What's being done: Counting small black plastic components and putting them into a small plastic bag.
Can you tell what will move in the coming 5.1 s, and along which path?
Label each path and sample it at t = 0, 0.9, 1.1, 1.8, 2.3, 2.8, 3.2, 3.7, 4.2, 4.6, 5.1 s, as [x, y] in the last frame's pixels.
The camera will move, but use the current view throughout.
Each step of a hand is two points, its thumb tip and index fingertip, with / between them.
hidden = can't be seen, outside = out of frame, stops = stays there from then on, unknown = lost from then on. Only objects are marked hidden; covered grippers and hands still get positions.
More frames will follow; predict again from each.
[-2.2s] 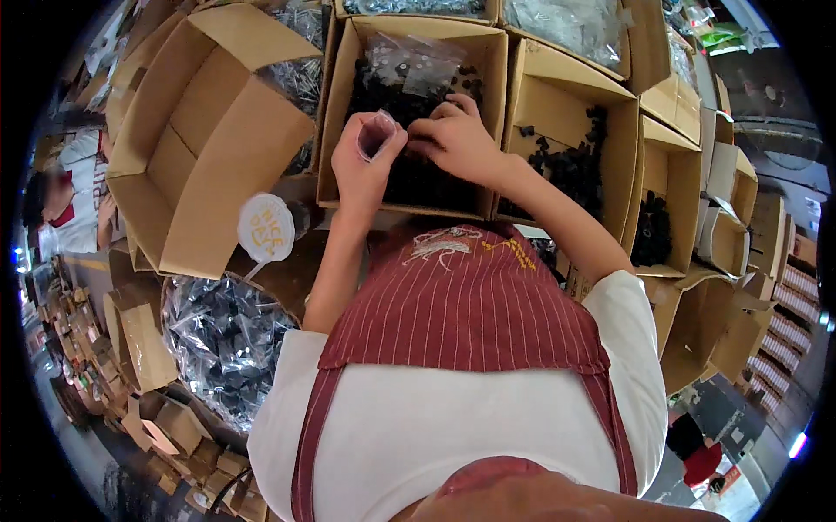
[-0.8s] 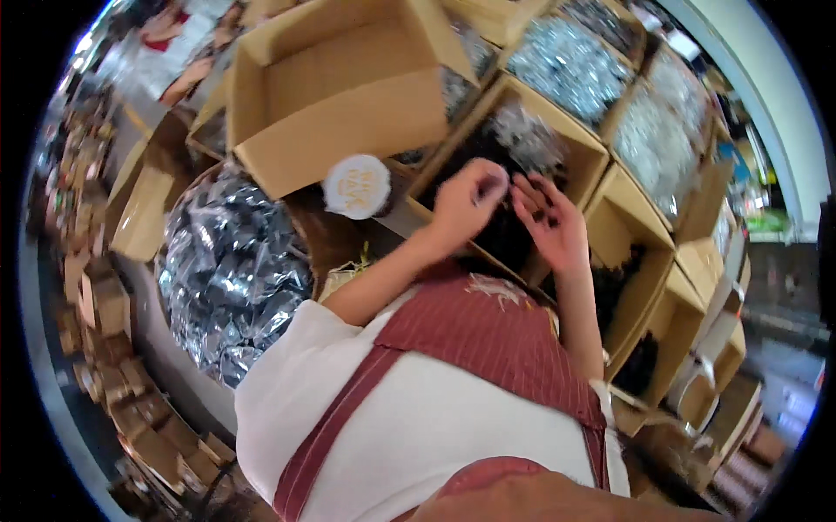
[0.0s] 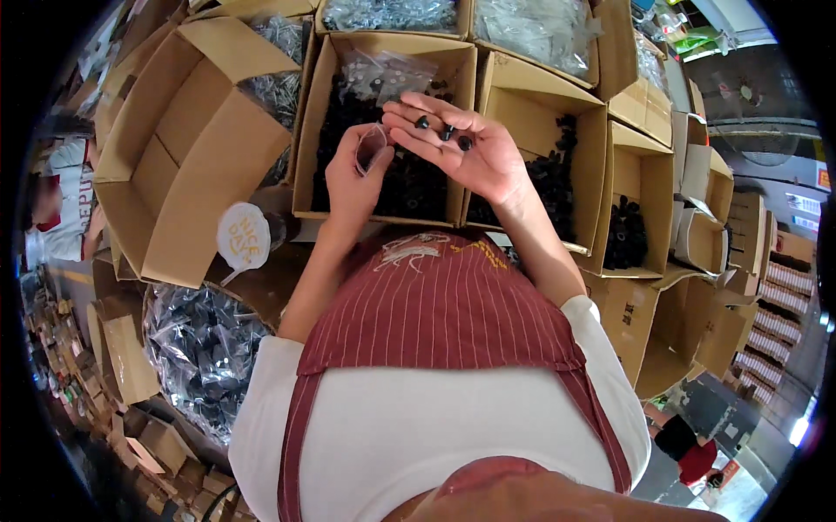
small clear zip bag: [372, 147] [329, 136] [332, 135] [327, 139] [347, 135] [348, 133] [350, 134] [349, 134] [351, 135] [345, 130] [338, 133]
handful of small black plastic caps: [445, 132] hidden hidden [437, 138] [429, 141] [438, 136] [426, 138] [427, 131] [431, 133] [436, 132] hidden
left hand: [387, 148]/[380, 130] [348, 129]/[346, 114] [352, 131]/[349, 115] [342, 128]/[339, 112] [362, 128]/[362, 112] [366, 127]/[364, 111] [367, 126]/[365, 111] [367, 126]/[365, 110] [368, 125]/[366, 109] [362, 124]/[362, 108] [355, 124]/[354, 109]
right hand: [451, 108]/[408, 99] [389, 149]/[403, 138] [402, 176]/[404, 169] [451, 116]/[423, 115] [454, 125]/[410, 114] [461, 102]/[412, 106] [435, 125]/[402, 108] [444, 141]/[404, 101] [438, 124]/[406, 100] [417, 109]/[406, 118] [408, 144]/[408, 137]

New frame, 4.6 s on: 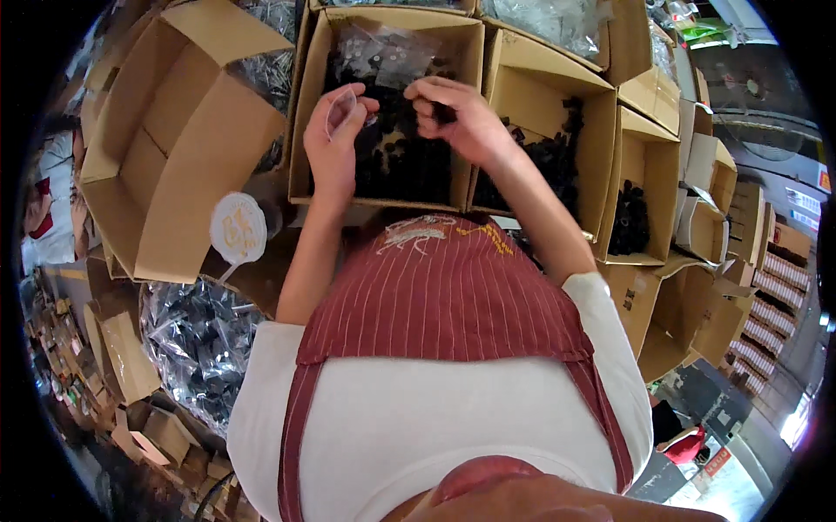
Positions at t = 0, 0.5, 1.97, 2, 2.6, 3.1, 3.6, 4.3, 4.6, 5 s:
small clear zip bag: [344, 112] [337, 115] [424, 112] [431, 114] [489, 129] [489, 136] [492, 137] [476, 123] [480, 122] [525, 138]
handful of black plastic clips: hidden hidden [544, 145] [549, 143] [569, 160] [572, 154] [572, 147] [566, 142] [563, 140] [557, 137]
left hand: [362, 105]/[362, 88] [354, 106]/[353, 90] [421, 77]/[437, 64] [430, 81]/[445, 68] [509, 110]/[516, 103] [508, 119]/[513, 109] [511, 124]/[516, 117] [493, 107]/[499, 95] [502, 112]/[507, 97] [549, 159]/[549, 137]
right hand: [421, 90]/[409, 98] [409, 124]/[408, 117] [555, 137]/[537, 131] [569, 134]/[544, 127] [594, 156]/[566, 136] [601, 159]/[573, 130] [589, 151]/[568, 128] [508, 133]/[518, 130] [536, 115]/[532, 114] [564, 146]/[558, 125]

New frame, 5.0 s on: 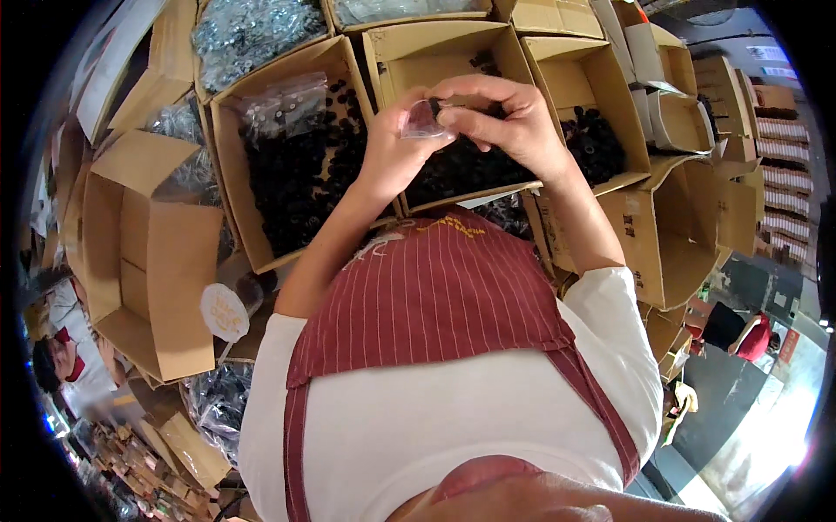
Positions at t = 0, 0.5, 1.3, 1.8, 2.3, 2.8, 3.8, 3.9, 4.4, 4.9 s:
small clear zip bag: [423, 121] [432, 118] [440, 118] [441, 120] [443, 123] [444, 121] [424, 121] [429, 123] [449, 135] [441, 127]
handful of black plastic clips: [441, 107] [466, 96] [464, 96] hidden hidden hidden hidden hidden hidden hidden
handful of black plastic discs: hidden hidden hidden hidden hidden hidden [589, 120] [598, 109] [485, 102] [466, 108]
left hand: [457, 129]/[448, 108] [461, 129]/[453, 116] [467, 134]/[468, 113] [465, 138]/[462, 101] [467, 135]/[465, 110] [468, 135]/[466, 113] [448, 123]/[447, 110] [451, 125]/[450, 112] [468, 143]/[469, 120] [462, 139]/[463, 107]
right hand: [451, 112]/[438, 94] [467, 99]/[440, 90] [477, 116]/[432, 87] [464, 130]/[416, 81] [458, 129]/[401, 73] [456, 117]/[403, 85] [588, 100]/[582, 100] [605, 100]/[592, 95] [507, 81]/[475, 80] [476, 88]/[449, 79]

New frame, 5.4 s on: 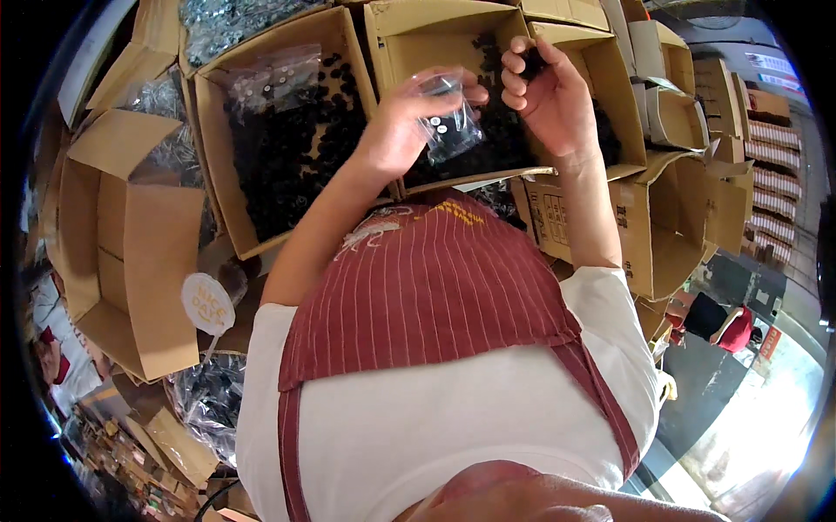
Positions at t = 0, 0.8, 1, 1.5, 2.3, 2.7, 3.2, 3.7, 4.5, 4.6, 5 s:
small clear zip bag: [447, 120] [437, 112] [437, 115] [441, 127] [441, 119] [454, 140] [455, 151] [459, 146] [461, 146] [458, 148] [460, 155]
handful of black plastic discs: [530, 63] [538, 90] [540, 96] [543, 110] hidden hidden hidden hidden hidden hidden hidden
black plastic disc: hidden hidden hidden hidden hidden [559, 69] [489, 123] [466, 138] [492, 131] [473, 143] hidden
left hand: [455, 90]/[472, 76] [420, 41]/[487, 46] [410, 45]/[480, 53] [422, 61]/[475, 77] [431, 74]/[473, 66] [457, 87]/[493, 95] [481, 159]/[476, 148] [485, 168]/[484, 138] [489, 173]/[490, 133] [488, 174]/[489, 130] [479, 180]/[484, 149]
right hand: [547, 47]/[517, 50] [483, 170]/[463, 131] [497, 144]/[476, 129] [575, 92]/[533, 86] [561, 83]/[566, 81] [570, 75]/[559, 67] [498, 130]/[487, 116] [483, 141]/[474, 112] [487, 136]/[472, 72] [476, 146]/[464, 81] [487, 173]/[483, 146]

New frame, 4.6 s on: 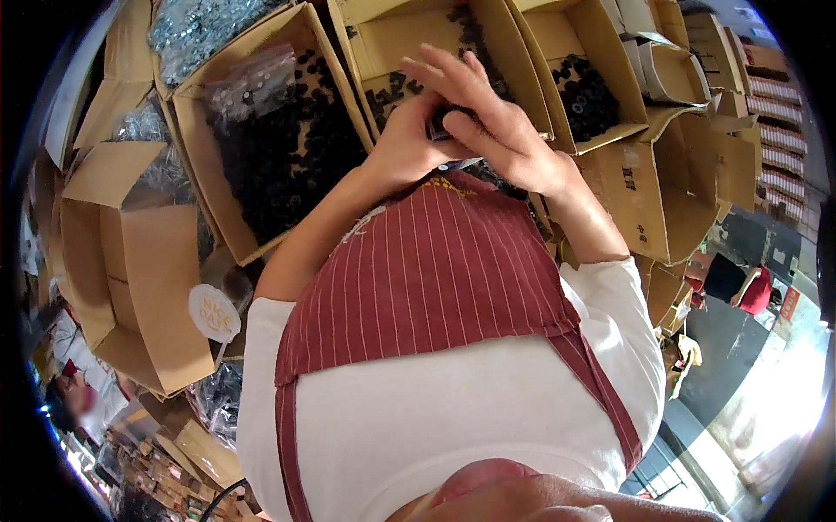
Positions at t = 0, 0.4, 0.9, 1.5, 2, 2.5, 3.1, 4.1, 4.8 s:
small clear zip bag: [441, 125] [443, 132] [464, 112] [448, 134] [567, 176] [579, 159] hidden hidden hidden
small clear zip bag: hidden hidden hidden hidden hidden [252, 72] [352, 72] [376, 78] [353, 62]
left hand: [476, 148]/[472, 102] [468, 156]/[469, 122] [452, 124]/[458, 91] [440, 127]/[442, 125] [313, 48]/[296, 58] [248, 81]/[240, 80] [317, 84]/[325, 67] [395, 83]/[376, 55] [393, 59]/[381, 45]
right hand: [455, 120]/[431, 54] [474, 147]/[464, 119] [488, 112]/[496, 102] [469, 134]/[469, 119] [605, 193]/[602, 184] [600, 156]/[593, 145] [381, 94]/[373, 89] [437, 67]/[407, 51] [445, 66]/[437, 66]

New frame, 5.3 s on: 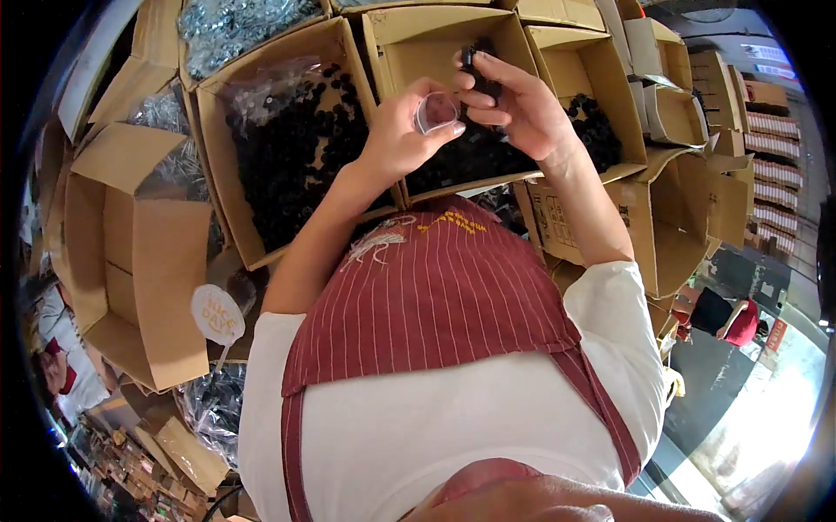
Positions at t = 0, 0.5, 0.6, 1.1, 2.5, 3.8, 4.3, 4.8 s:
small clear zip bag: [438, 112] [432, 103] [433, 104] [437, 113] [422, 103] [417, 102] stops
handful of black plastic clips: [479, 76] [465, 87] [459, 87] [451, 93] [455, 81] [466, 75] [448, 79] [447, 83]
left hand: [461, 126]/[450, 103] [461, 115]/[453, 83] [459, 116]/[452, 83] [470, 117]/[459, 89] [445, 109]/[438, 85] [441, 108]/[434, 87] [443, 106]/[434, 80] [439, 110]/[432, 73]
right hand: [485, 58]/[461, 61] [456, 98]/[443, 76] [456, 101]/[440, 71] [466, 73]/[423, 40] [463, 95]/[435, 70] [468, 68]/[450, 60] [445, 87]/[422, 69] [444, 93]/[431, 73]

